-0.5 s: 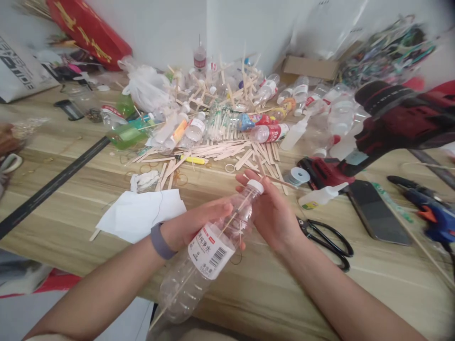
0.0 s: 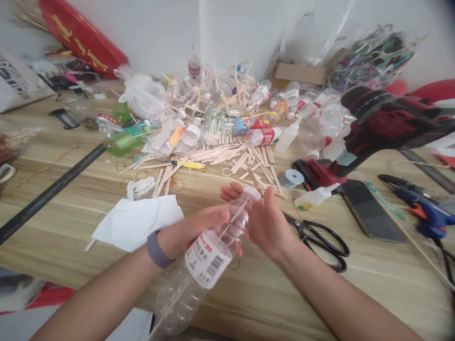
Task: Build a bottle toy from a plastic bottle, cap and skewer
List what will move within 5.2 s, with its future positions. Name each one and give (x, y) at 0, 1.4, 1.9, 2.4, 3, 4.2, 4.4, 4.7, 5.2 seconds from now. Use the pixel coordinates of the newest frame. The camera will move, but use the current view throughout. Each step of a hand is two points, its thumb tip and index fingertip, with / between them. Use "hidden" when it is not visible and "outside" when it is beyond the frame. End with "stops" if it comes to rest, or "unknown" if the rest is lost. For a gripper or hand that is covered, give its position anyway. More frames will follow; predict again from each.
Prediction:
clear capped plastic bottle with skewer: (206, 262) (210, 274) (214, 273) (210, 251) (203, 242) (207, 237) (210, 238) (215, 242) (216, 227)
thin string: (235, 263) (235, 263) (235, 263) (249, 248) (266, 228) (260, 236) (260, 236) (258, 228) (255, 216)
left hand: (231, 213)/(249, 222) (246, 226)/(251, 253) (252, 242)/(249, 245) (240, 200)/(237, 213) (227, 190)/(227, 204) (226, 186)/(227, 200) (230, 187)/(231, 204) (237, 191)/(235, 204) (234, 180)/(231, 194)
right hand: (269, 183)/(232, 185) (250, 197)/(241, 205) (246, 198)/(247, 212) unknown

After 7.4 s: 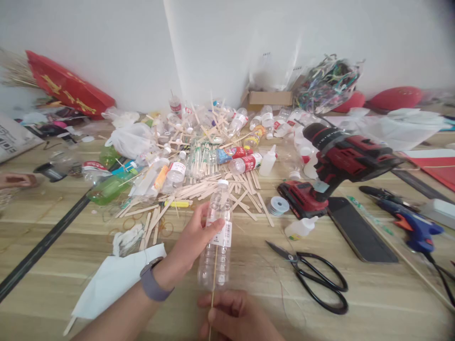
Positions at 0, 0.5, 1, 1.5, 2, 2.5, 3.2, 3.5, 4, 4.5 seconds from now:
yellow rubber band: hidden hidden hidden hidden (164, 219) (164, 211) (244, 324) outside (226, 324) (224, 318)
left hand: (223, 217)/(216, 204) (213, 238)/(208, 225) (196, 278)/(195, 285) (156, 243)/(156, 252) (165, 224)/(169, 230) (161, 211)/(159, 214) (232, 324)/(219, 329) (227, 340)/outside (218, 326)/(223, 320) outside
right hand: (203, 312)/(197, 310) (208, 303)/(201, 303) (208, 296)/(205, 297) (214, 301)/(212, 303) (213, 299)/(212, 304) (214, 300)/(214, 307) (256, 318)/(258, 338) outside (219, 319)/(211, 314) (220, 303)/(227, 317)

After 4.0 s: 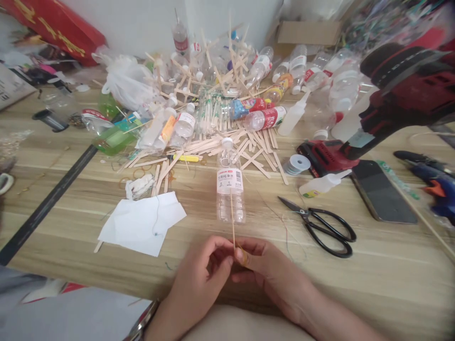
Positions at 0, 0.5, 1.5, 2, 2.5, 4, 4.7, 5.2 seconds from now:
clear capped plastic bottle with skewer: (230, 183) (235, 183) (237, 183) (242, 181) (236, 182) (231, 183) (234, 185) (239, 185)
yellow rubber band: (238, 255) (236, 251) (239, 249) (241, 242) (242, 242) (252, 249) (253, 253) (246, 255)
left hand: (229, 256)/(233, 253) (232, 270)/(235, 272) (240, 246)/(221, 261) (249, 234)/(242, 256) (244, 234)/(240, 256) (251, 234)/(241, 251) (251, 235)/(241, 249) (249, 236)/(235, 258)
right hand: (233, 250)/(223, 248) (234, 239)/(238, 251) (240, 240)/(242, 256) (242, 244)/(240, 262) (244, 247)/(245, 265) (259, 260)/(265, 269) (254, 262)/(261, 277) (232, 251)/(232, 267)

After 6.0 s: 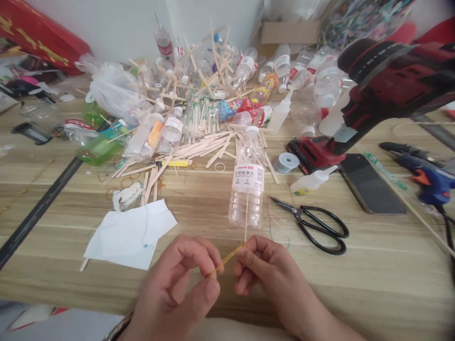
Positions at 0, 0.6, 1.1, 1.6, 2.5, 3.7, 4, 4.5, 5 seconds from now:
clear capped plastic bottle with skewer: (248, 180) (242, 177) (242, 177) (225, 176) (211, 178) (230, 180) (244, 175) (229, 184) (220, 190)
yellow rubber band: (227, 259) (237, 248) (241, 243) (235, 246) (235, 269) (233, 242) (233, 250) (233, 244) (232, 250)
left hand: (220, 273)/(201, 279) (225, 251)/(224, 266) (246, 245)/(247, 260) (244, 250)/(238, 263) (242, 231)/(233, 245) (226, 242)/(223, 266) (228, 265)/(224, 274) (222, 244)/(230, 249) (238, 256)/(229, 279)
right hand: (233, 244)/(243, 262) (233, 248)/(242, 264) (236, 244)/(241, 264) (237, 245)/(232, 255) (247, 269)/(247, 283) (222, 249)/(231, 262) (226, 245)/(236, 258) (228, 250)/(238, 262) (230, 251)/(233, 264)

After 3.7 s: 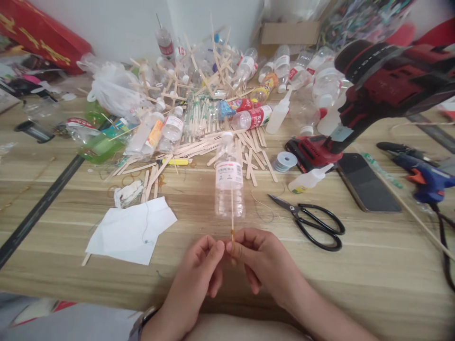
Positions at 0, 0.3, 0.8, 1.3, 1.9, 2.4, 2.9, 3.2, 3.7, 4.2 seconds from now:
clear capped plastic bottle with skewer: (229, 177) (243, 172) (228, 181) (219, 187) (228, 177) (218, 181) (219, 179) (220, 178) (226, 178) (239, 179)
yellow rubber band: (232, 238) (231, 245) (231, 239) (231, 245) (230, 242) (227, 236) (235, 240) (242, 236) (240, 246) (238, 243)
left hand: (225, 237)/(222, 261) (226, 259)/(223, 268) (221, 239)/(229, 244) (236, 250)/(227, 273) (239, 247)/(236, 264) (236, 242)/(233, 262) (237, 242)/(238, 255) (243, 236)/(242, 248) (244, 237)/(238, 251) (237, 234)/(227, 256)
right hand: (220, 243)/(229, 257) (225, 239)/(235, 253) (227, 244)/(237, 256) (228, 246)/(231, 259) (226, 251)/(229, 255) (228, 248)/(223, 249) (245, 246)/(247, 263) (252, 242)/(255, 256) (246, 257)/(249, 273) (226, 241)/(224, 259)

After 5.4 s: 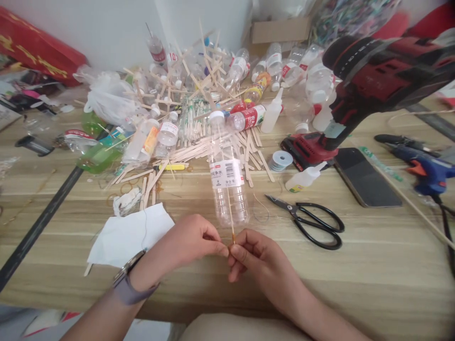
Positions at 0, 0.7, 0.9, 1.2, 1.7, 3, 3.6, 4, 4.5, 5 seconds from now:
clear capped plastic bottle with skewer: (227, 173) (227, 179) (224, 171) (234, 176) (234, 178) (215, 182) (213, 183) (214, 184) (235, 183) (230, 182)
yellow rubber band: (232, 242) (235, 239) (232, 232) (234, 247) (235, 247) (232, 240) (234, 239) (239, 246) (238, 242) (234, 243)
left hand: (226, 247)/(223, 259) (238, 237)/(233, 256) (239, 235)/(232, 254) (242, 235)/(238, 254) (244, 238)/(241, 260) (241, 240)/(240, 259) (244, 239)/(245, 254) (241, 243)/(235, 253) (238, 247)/(234, 259) (235, 247)/(233, 259)
right hand: (228, 243)/(234, 257) (230, 245)/(240, 257) (233, 238)/(226, 236) (235, 225)/(229, 234) (234, 228)/(233, 238) (235, 244)/(236, 260) (255, 250)/(258, 258) (250, 235)/(262, 257) (252, 247)/(276, 265) (242, 244)/(258, 264)

